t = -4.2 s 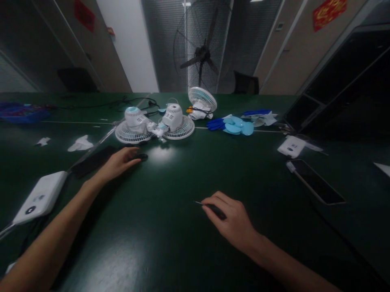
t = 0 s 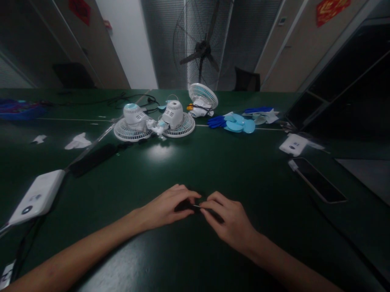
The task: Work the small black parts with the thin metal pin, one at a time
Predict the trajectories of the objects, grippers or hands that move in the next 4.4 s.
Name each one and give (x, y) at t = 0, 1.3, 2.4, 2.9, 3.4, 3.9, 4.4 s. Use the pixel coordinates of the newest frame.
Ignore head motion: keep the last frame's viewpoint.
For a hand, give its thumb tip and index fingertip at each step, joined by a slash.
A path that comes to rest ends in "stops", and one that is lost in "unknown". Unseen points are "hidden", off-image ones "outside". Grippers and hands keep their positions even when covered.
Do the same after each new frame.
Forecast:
small black plastic shell: (185, 206) (139, 153) (139, 153) (139, 153) (142, 153) (182, 183) (182, 201)
left hand: (193, 215)/(202, 198) (131, 161)/(130, 159) (138, 154)/(135, 152) (137, 153)/(136, 152) (141, 155)/(140, 155) (176, 187)/(179, 186) (188, 208)/(192, 203)

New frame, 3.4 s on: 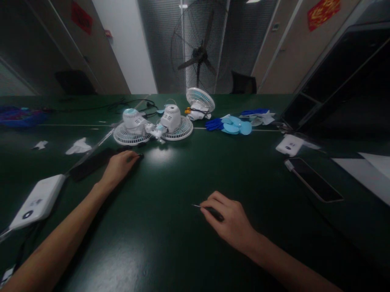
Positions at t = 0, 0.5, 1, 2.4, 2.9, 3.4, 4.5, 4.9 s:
small black plastic shell: (141, 156) (179, 185) (180, 202) (188, 198) (188, 198) (188, 198) (189, 198) (181, 198)
left hand: (140, 159)/(139, 159) (174, 189)/(177, 188) (185, 209)/(189, 204) (109, 154)/(99, 148) (117, 158)/(111, 151) (165, 196)/(174, 192) (183, 196)/(187, 198) (187, 203)/(191, 198)

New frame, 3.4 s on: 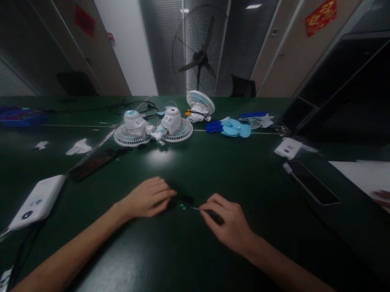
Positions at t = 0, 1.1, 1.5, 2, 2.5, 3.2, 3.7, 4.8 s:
small black plastic shell: (188, 200) (189, 199) (181, 199) (188, 208) (187, 208) (149, 159) (189, 209) (189, 209)
left hand: (165, 197)/(174, 194) (183, 197)/(187, 199) (186, 204)/(191, 200) (188, 212)/(192, 208) (187, 215)/(197, 199) (150, 162)/(153, 158) (138, 159)/(139, 156) (145, 160)/(145, 158)

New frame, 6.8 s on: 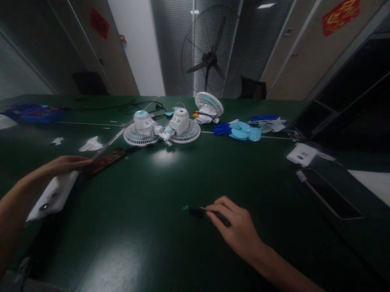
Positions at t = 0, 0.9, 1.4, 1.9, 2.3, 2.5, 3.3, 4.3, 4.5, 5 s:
small black plastic shell: (196, 213) (196, 213) (196, 213) (196, 213) (196, 213) (196, 213) (199, 214) (149, 156) (162, 162) (193, 206)
tiny green circuit board: (185, 208) (185, 208) (185, 208) (185, 208) (185, 208) (185, 208) hidden hidden hidden (196, 205)

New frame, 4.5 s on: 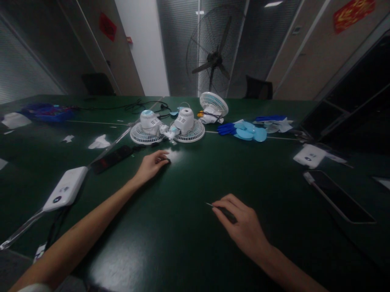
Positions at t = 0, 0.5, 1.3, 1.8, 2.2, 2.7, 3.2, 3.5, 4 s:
small black plastic shell: (168, 161) (198, 204) (202, 209) (204, 210) (204, 210) (204, 210) (204, 210) (204, 210) (178, 170)
left hand: (168, 161)/(169, 155) (201, 209)/(209, 197) (204, 220)/(213, 198) (171, 166)/(174, 161) (126, 157)/(118, 147) (125, 158)/(116, 146) (130, 151)/(121, 138) (194, 207)/(203, 195) (176, 173)/(181, 170)

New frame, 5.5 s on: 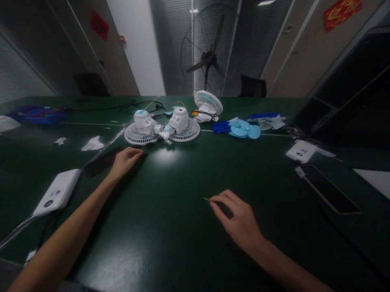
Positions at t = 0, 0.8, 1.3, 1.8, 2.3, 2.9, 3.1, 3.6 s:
thin metal pin tool with black handle: (222, 207) (220, 208) (220, 214) (216, 216) (216, 217) (218, 215) stops
small black plastic shell: (144, 154) (170, 173) (190, 205) (194, 209) (190, 207) (193, 210) (194, 211) (158, 157)
left hand: (143, 155)/(143, 153) (169, 175)/(172, 175) (195, 210)/(198, 205) (197, 216)/(204, 209) (196, 215)/(200, 210) (197, 221)/(201, 211) (194, 220)/(198, 213) (156, 159)/(158, 156)
right hand: (215, 204)/(210, 203) (213, 205)/(208, 205) (214, 210)/(208, 210) (211, 212)/(204, 210) (212, 213)/(205, 211) (213, 211)/(206, 209) stops

